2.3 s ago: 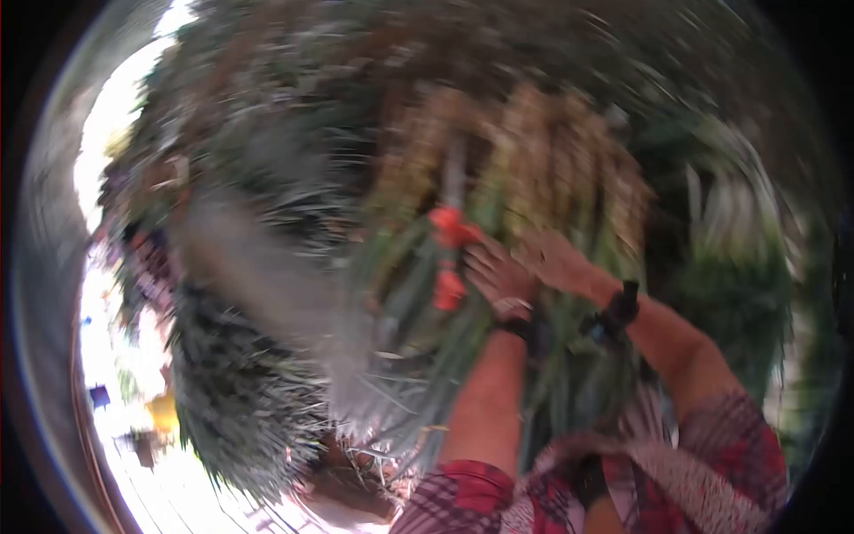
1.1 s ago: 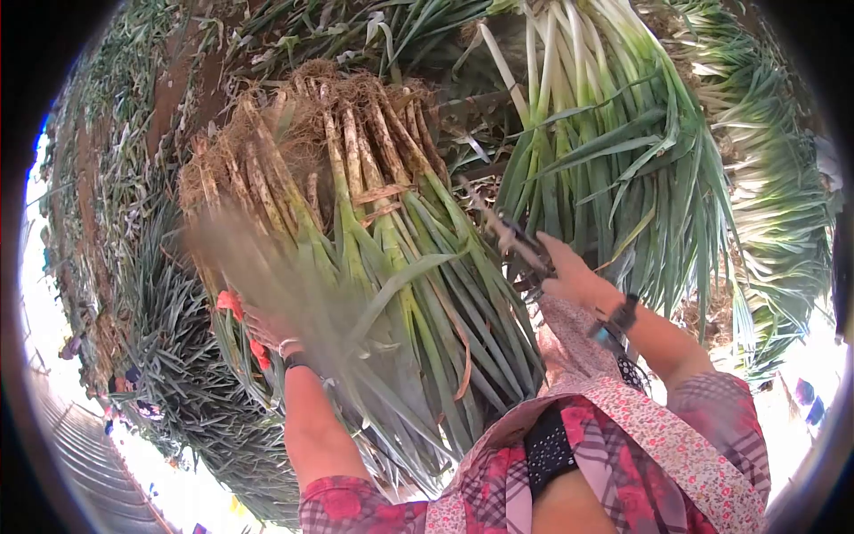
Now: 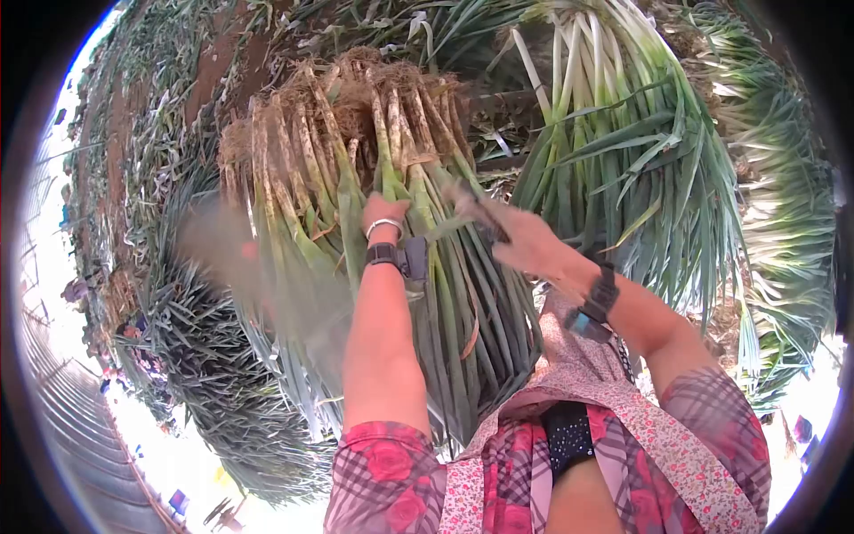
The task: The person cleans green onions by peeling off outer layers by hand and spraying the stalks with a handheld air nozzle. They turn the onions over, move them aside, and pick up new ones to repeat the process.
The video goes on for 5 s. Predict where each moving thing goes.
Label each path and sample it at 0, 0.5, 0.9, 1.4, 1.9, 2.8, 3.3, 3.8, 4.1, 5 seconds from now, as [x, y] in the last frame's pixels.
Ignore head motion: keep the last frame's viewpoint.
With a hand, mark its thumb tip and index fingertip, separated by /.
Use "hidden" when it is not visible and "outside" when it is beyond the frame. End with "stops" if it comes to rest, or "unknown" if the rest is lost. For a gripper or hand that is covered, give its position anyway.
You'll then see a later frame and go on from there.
handheld air nozzle: [478, 216] [457, 221] [442, 184] [432, 156] [444, 176] [524, 200] [472, 216] [439, 160] [426, 134] [525, 169]
slender green onion: [390, 187] [402, 213] [416, 246] [428, 277] [452, 313] [533, 160] stops
thick green onion: hidden hidden hidden hidden hidden [425, 189] [419, 195] [416, 185] [416, 186] [455, 138]
left hand: [404, 200]/[382, 198] [429, 238]/[400, 232] [440, 266]/[412, 262] [451, 291]/[425, 289] [471, 326]/[448, 321] [468, 202]/[457, 193] [441, 217]/[411, 209] [439, 219]/[410, 213] [441, 220]/[414, 216] [447, 198]/[442, 182]
right hand: [502, 285]/[481, 234] [491, 255]/[474, 214] [476, 218]/[458, 176] [461, 188]/[443, 152] [473, 208]/[451, 169] [564, 240]/[544, 192] [505, 249]/[488, 209] [460, 192]/[452, 155] [452, 162]/[442, 133] [547, 214]/[539, 161]

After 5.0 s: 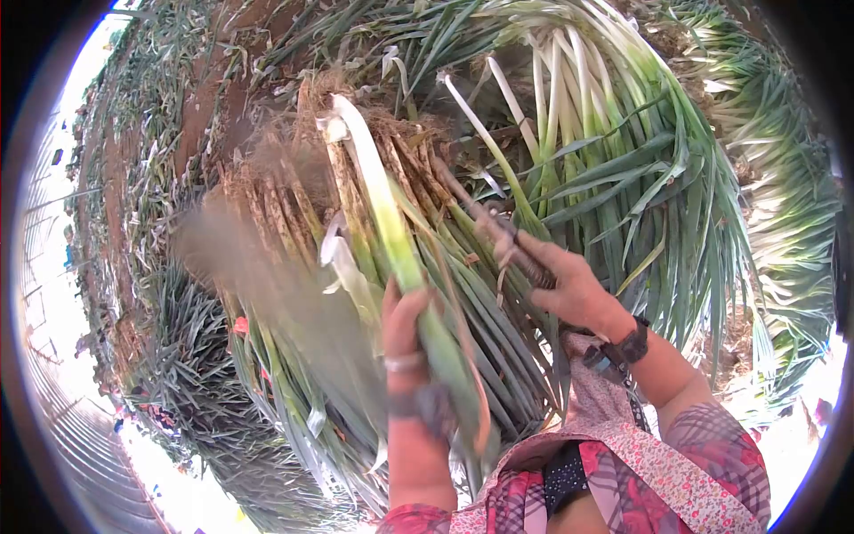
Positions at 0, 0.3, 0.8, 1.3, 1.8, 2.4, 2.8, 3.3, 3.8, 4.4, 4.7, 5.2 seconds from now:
handheld air nozzle: [507, 244] [488, 253] [437, 330] [432, 288] [435, 329] [435, 315] [440, 289] [410, 218] [416, 232] [488, 347] [458, 287] [496, 292]
thick green onion: [404, 267] [445, 244] [426, 260] stops
long white-stalked green onion: hidden [362, 256] [362, 256] [362, 256] [362, 256] [362, 256] [362, 256] [378, 259] [393, 270] [397, 274] [396, 270] [417, 245]
loose onion leaf: hidden hidden hidden hidden [332, 244] [325, 194] [332, 184] stops
left hand: [422, 292]/[417, 267] [461, 266]/[442, 261] [369, 309]/[357, 291] [388, 299]/[363, 287] [353, 254]/[342, 247] [316, 220]/[312, 222] [326, 216]/[315, 212] [391, 275]/[375, 274] [408, 289]/[407, 286] [413, 304]/[404, 293] [414, 302]/[408, 292] [433, 269]/[422, 261]
right hand: [535, 293]/[523, 233] [521, 297]/[503, 248] [478, 351]/[456, 313] [460, 335]/[445, 295] [472, 356]/[453, 316] [474, 348]/[450, 306] [472, 330]/[456, 284] [433, 254]/[423, 209] [446, 263]/[429, 219] [534, 372]/[504, 328] [500, 322]/[475, 278] [536, 328]/[512, 282]

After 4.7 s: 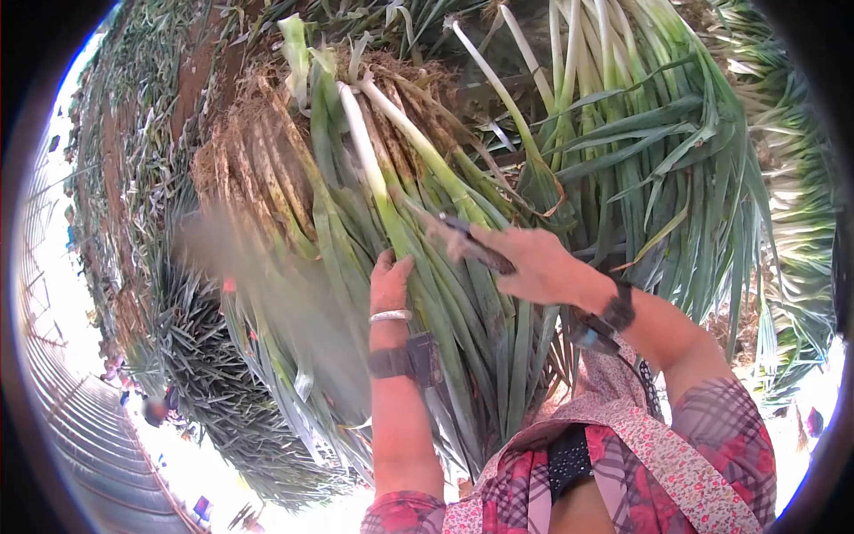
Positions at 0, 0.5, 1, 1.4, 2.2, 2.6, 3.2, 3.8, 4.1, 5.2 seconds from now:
handheld air nozzle: [460, 239] [504, 247] [487, 272] [447, 206] [421, 170] [393, 139] [456, 138] [507, 147] [539, 151] [570, 111]
thick green onion: [451, 184] [451, 184] [451, 184] [451, 184] [451, 184] [451, 184] [451, 184] [461, 162] [382, 70] [587, 149]
long white-stalked green onion: [390, 216] [414, 189] [402, 222] [391, 226] [386, 243] [392, 240] [440, 186] [440, 169] [362, 93] [571, 155]
left hand: [411, 255]/[405, 244] [434, 220]/[422, 211] [426, 256]/[391, 240] [422, 265]/[401, 256] [414, 282]/[394, 275] [421, 281]/[399, 273] [471, 224]/[468, 216] [478, 203]/[481, 198] [430, 166]/[427, 139] [599, 178]/[575, 168]
right hand: [507, 281]/[480, 229] [548, 290]/[522, 236] [535, 316]/[508, 262] [489, 246]/[464, 196] [460, 211]/[443, 161] [433, 173]/[414, 128] [490, 177]/[476, 130] [518, 187]/[501, 144] [557, 186]/[543, 138] [588, 153]/[585, 112]

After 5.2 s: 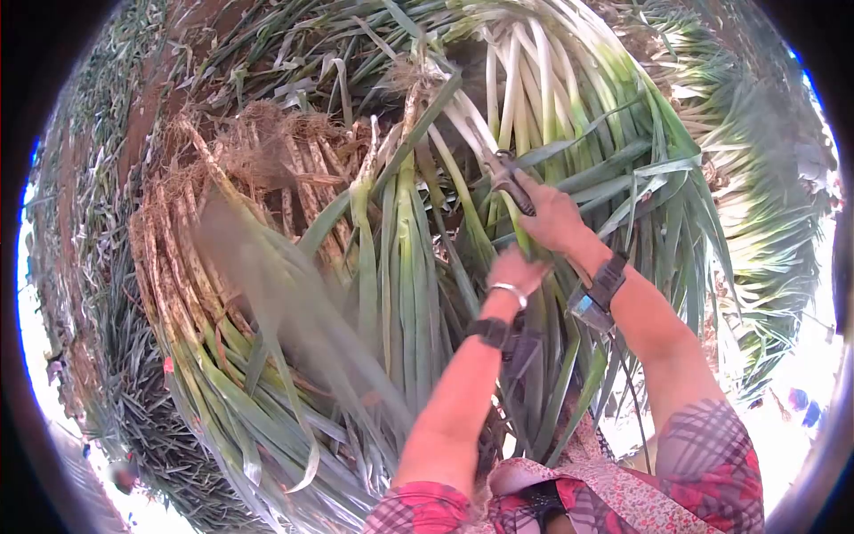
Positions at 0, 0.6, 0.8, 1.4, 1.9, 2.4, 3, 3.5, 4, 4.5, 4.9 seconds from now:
handheld air nozzle: [504, 175] [454, 224] [455, 206] [456, 177] [456, 184] [524, 179] [467, 265] [472, 262] [444, 192] [434, 161] [433, 165]
thick green onion: [523, 220] [494, 201] [494, 201] [494, 201] [494, 201] hidden hidden hidden hidden hidden hidden
long white-stalked green onion: [504, 234] [477, 196] [477, 196] hidden hidden hidden hidden hidden hidden hidden hidden
leafy green onion: [406, 207] [406, 198] [416, 217] [417, 249] [409, 245] [491, 215] [463, 206] [463, 206] [463, 206] hidden hidden
thin green onion: hidden hidden hidden hidden [422, 217] [422, 217] [417, 226] [421, 241] [426, 251] [426, 255] [426, 261]
left hand: [537, 245]/[512, 234] [422, 221]/[393, 213] [432, 243]/[402, 230] [443, 278]/[406, 265] [439, 277]/[404, 266] [498, 227]/[469, 213] [425, 245]/[397, 232] [431, 253]/[419, 251] [435, 264]/[422, 260] [436, 268]/[425, 265] [432, 273]/[423, 269]
right hand: [524, 220]/[521, 173] [482, 264]/[473, 215] [481, 247]/[473, 200] [479, 215]/[472, 173] [482, 223]/[473, 179] [538, 228]/[542, 167] [503, 301]/[488, 255] [502, 300]/[490, 250] [471, 228]/[462, 187] [459, 196]/[450, 157] [459, 200]/[450, 159]

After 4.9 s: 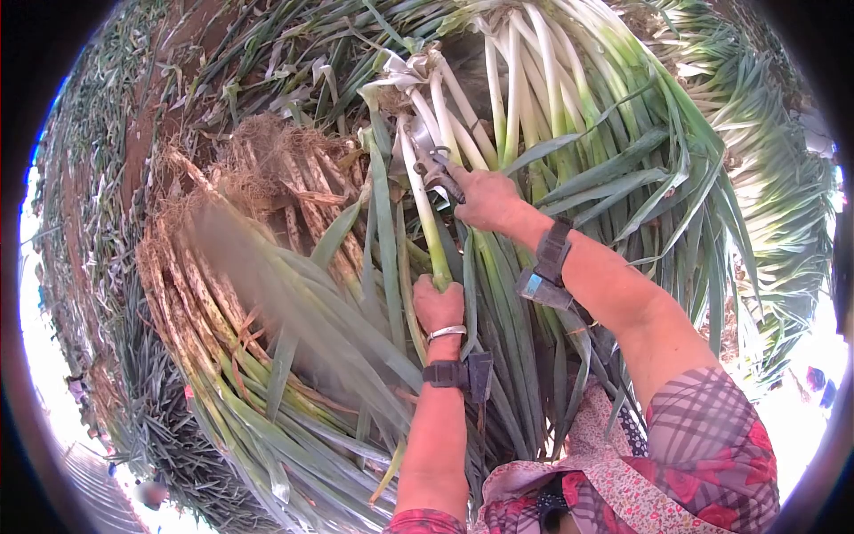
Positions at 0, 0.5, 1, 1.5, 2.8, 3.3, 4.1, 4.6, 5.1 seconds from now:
handheld air nozzle: [439, 172] [464, 174] [495, 202] [432, 316] [376, 313] [377, 312] [589, 230] [432, 360] [405, 322]
thin green onion: [440, 271] [440, 268] [503, 255] [444, 255] stops
long rooted green onion: [243, 227] [243, 227] [243, 227] [291, 263] [378, 395] [400, 424] [507, 253] [484, 196] [484, 196]
slim green onion: hidden hidden hidden hidden hidden hidden [359, 306] [368, 313] [371, 321]
left hand: [447, 284]/[437, 281] [454, 282]/[439, 280] [518, 278]/[490, 267] [327, 303]/[297, 293] [415, 400]/[393, 386] [430, 431]/[422, 409] [508, 282]/[490, 263] [393, 320]/[364, 318] [389, 329]/[371, 326]
right hand: [469, 208]/[456, 164] [496, 218]/[483, 170] [521, 252]/[509, 199] [480, 369]/[443, 315] [428, 349]/[394, 303] [423, 351]/[394, 305] [587, 289]/[594, 211] [480, 391]/[450, 343] [444, 357]/[418, 308]

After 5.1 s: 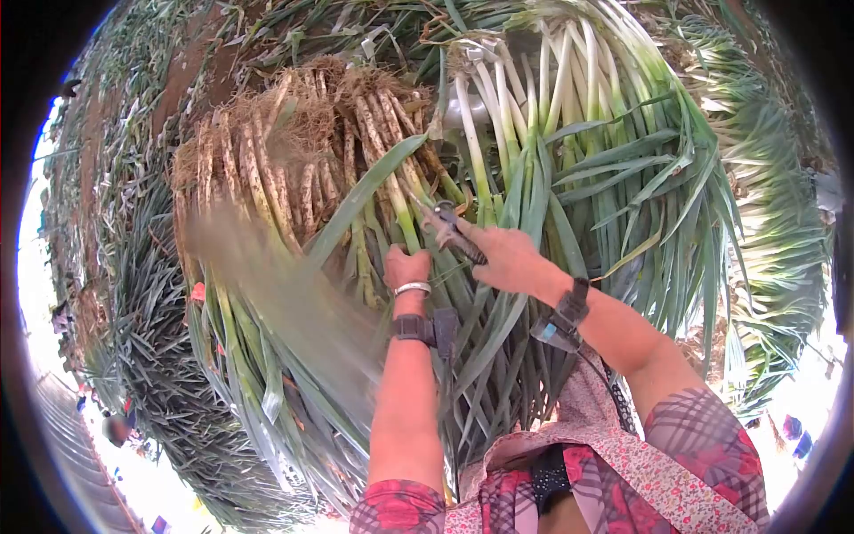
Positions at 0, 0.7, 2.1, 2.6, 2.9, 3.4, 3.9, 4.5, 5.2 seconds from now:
handheld air nozzle: [451, 231] [460, 304] [437, 214] [416, 160] [438, 166] [572, 172] [490, 254] [452, 181] [432, 137]
slim green onion: [411, 238] [409, 274] [414, 277] [412, 260] [387, 242] [531, 176] [517, 154] stops
green onion: hidden hidden hidden hidden hidden [437, 184] [431, 204] [430, 205] [410, 206]
left hand: [424, 251]/[405, 249] [405, 273]/[410, 278] [405, 280]/[400, 278] [417, 275]/[402, 259] [393, 251]/[377, 248] [542, 205]/[522, 193] [441, 236]/[410, 225] [444, 238]/[415, 219] [408, 232]/[406, 222]
right hand: [480, 268]/[465, 222] [504, 342]/[478, 295] [468, 250]/[452, 202] [442, 191]/[429, 151] [469, 200]/[453, 160] [594, 213]/[583, 159] [532, 286]/[507, 242] [483, 214]/[466, 171] [460, 169]/[445, 131]

